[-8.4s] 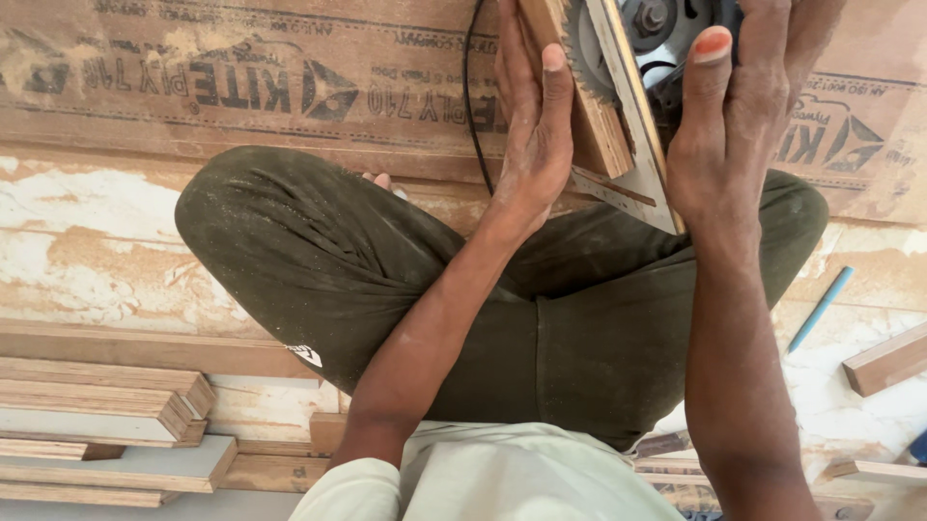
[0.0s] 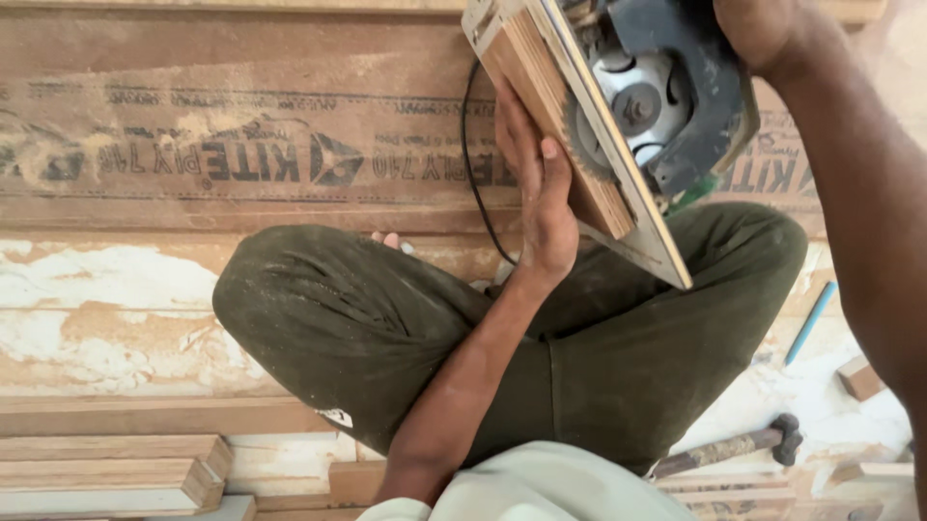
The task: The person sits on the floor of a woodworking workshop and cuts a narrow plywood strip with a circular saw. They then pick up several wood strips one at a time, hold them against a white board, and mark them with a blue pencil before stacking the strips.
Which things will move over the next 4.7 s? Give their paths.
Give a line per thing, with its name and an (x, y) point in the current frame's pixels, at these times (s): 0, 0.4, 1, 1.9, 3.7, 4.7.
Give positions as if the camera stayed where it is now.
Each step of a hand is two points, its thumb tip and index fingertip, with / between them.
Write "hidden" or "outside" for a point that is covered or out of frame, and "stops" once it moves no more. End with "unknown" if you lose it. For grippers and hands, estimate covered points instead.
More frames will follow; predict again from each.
green circular saw: hidden hidden (638, 99) (779, 51) hidden hidden
brown and white laminated wood block: (558, 123) (548, 120) (562, 131) (246, 87) (272, 380) (272, 380)
plywood strip: hidden hidden hidden hidden (135, 467) (346, 130)
left hand: (542, 147)/(498, 89) (542, 148)/(500, 84) (516, 121)/(486, 72) (300, 114)/outside (151, 408)/(57, 478) outside

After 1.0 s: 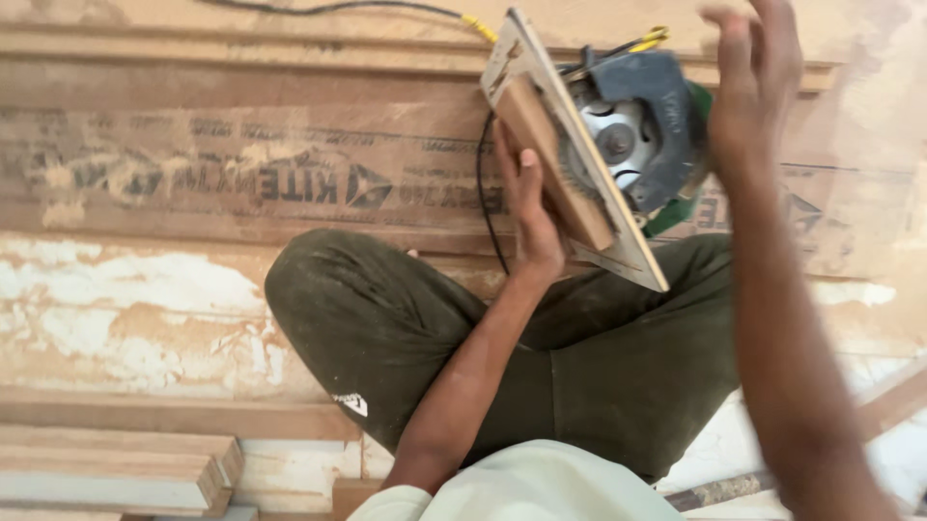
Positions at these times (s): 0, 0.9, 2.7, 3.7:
green circular saw: (623, 145) (744, 113) hidden hidden
brown and white laminated wood block: (558, 162) (312, 122) (294, 380) (294, 380)
plywood strip: hidden hidden (148, 473) (384, 160)
left hand: (522, 158)/(499, 122) (349, 146)/(261, 43) (172, 414)/(78, 474) (79, 326)/(57, 291)
right hand: (735, 36)/(718, 24) (710, 161)/(699, 156) (491, 243)/(492, 234) unknown

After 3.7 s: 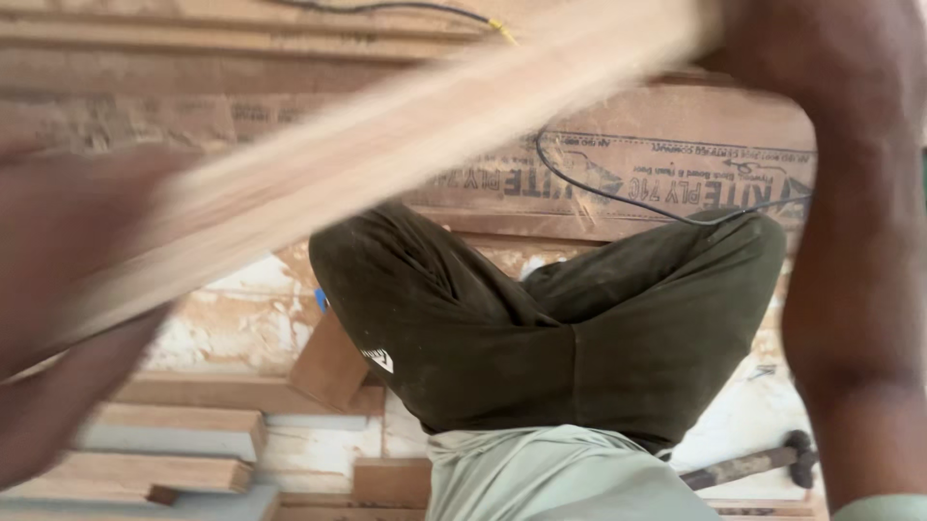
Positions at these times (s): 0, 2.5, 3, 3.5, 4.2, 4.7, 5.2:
plywood strip: (420, 145) (465, 166) stops
plywood strip: hidden (125, 477) (186, 454) (174, 444) (217, 453) (252, 470) (282, 242)
plywood strip: hidden (142, 447) (142, 447) (168, 434) (150, 445) (206, 458) (240, 183)
left hand: (159, 274)/(145, 241) (48, 487)/outside (208, 477)/(235, 457) (176, 459)/(198, 434) (399, 414)/(402, 387) outside/(256, 446) (149, 284)/(199, 197)

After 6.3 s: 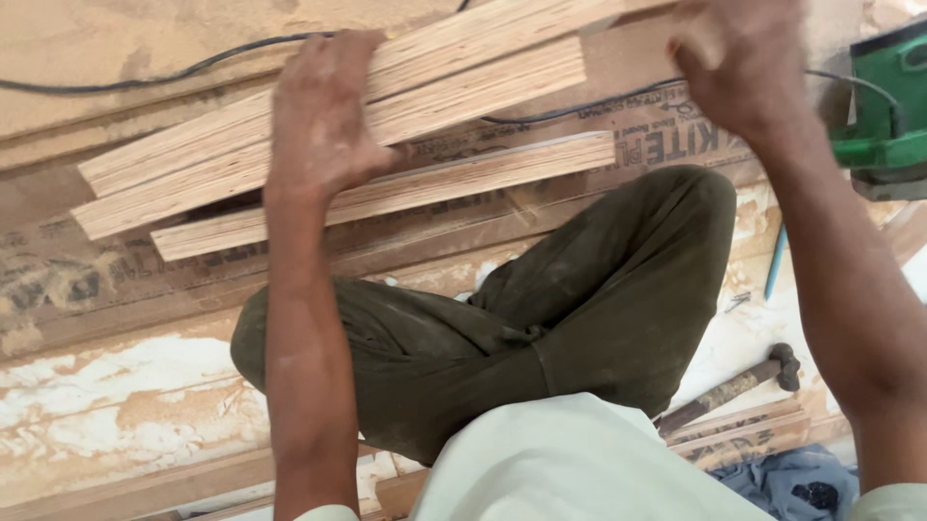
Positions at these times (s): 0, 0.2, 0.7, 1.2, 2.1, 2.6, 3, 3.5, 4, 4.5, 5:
plywood strip: (355, 133) (348, 145) (347, 171) (349, 134) stops
plywood strip: (384, 75) (379, 81) (376, 117) (373, 114) (485, 215) (526, 240) (498, 230) (450, 215) (464, 219) (435, 259) (462, 249)
blue pencil: (775, 263) (775, 263) (775, 263) (775, 263) (775, 263) (775, 263) (775, 263) (760, 233) (865, 355) (551, 286) (614, 288)
black power cord with yellow tape: (594, 106) (589, 109) (591, 112) outside outside hidden hidden hidden hidden hidden hidden
left hand: (408, 148)/(378, 45) (404, 165)/(377, 64) (395, 190)/(381, 92) (377, 131)/(318, 40) outside (198, 248)/(207, 198) (172, 248)/(183, 191) (114, 240)/(148, 201) (177, 217)/(144, 180) (193, 223)/(178, 234) (206, 218)/(194, 235)
right hand: (651, 75)/(659, 46) (612, 105)/(618, 84) (601, 123)/(598, 99) unknown

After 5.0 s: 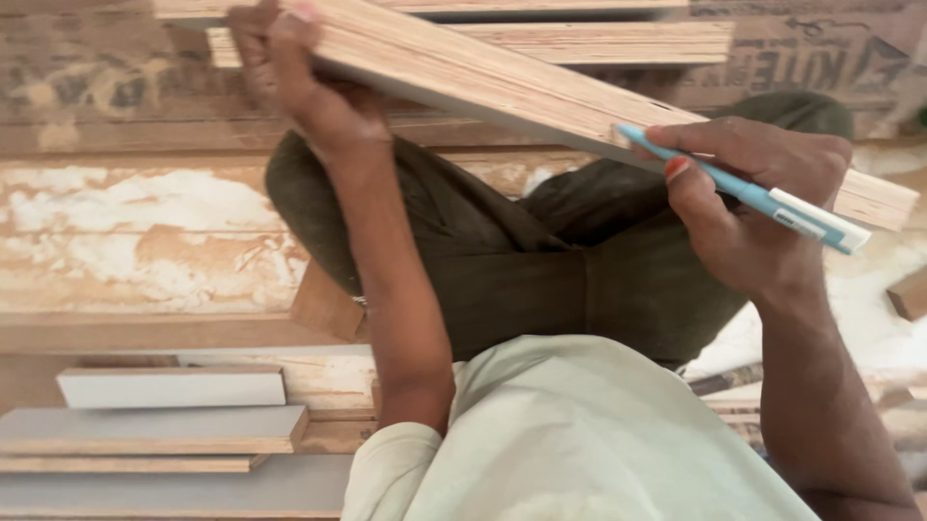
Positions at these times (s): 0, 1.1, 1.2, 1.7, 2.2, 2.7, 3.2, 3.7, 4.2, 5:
plywood strip: (435, 6) (435, 6) (435, 6) (457, 1) (521, 94) (527, 104) (554, 107) (470, 139) (573, 114) (546, 103)
plywood strip: (579, 110) outside outside outside outside outside outside outside hidden hidden
blue pencil: (742, 190) outside outside outside (734, 87) (734, 195) (329, 145) (720, 220) (802, 220) (773, 194)
right hand: (679, 161)/(666, 132) (697, 8)/outside outside outside (926, 107)/(918, 110) (663, 190)/(730, 131) (297, 196)/(280, 127) (671, 204)/(707, 202) (771, 179)/(735, 154) (693, 143)/(687, 125)

